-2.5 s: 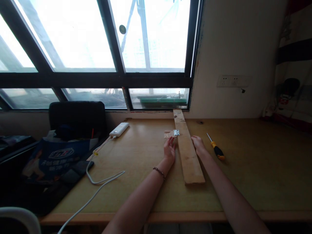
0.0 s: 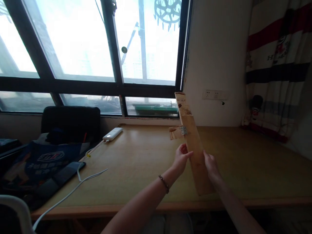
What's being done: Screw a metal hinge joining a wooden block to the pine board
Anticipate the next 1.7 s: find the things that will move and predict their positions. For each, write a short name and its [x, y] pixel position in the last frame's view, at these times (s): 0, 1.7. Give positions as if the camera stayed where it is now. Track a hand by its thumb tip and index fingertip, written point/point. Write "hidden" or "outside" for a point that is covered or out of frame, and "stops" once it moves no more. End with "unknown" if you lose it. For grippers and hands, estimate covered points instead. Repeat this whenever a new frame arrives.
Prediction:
pine board with hinged wooden block: [193, 141] [213, 122]
left hand: [194, 153]/[190, 146] [216, 146]/[215, 142]
right hand: [203, 150]/[199, 153] [219, 132]/[217, 135]

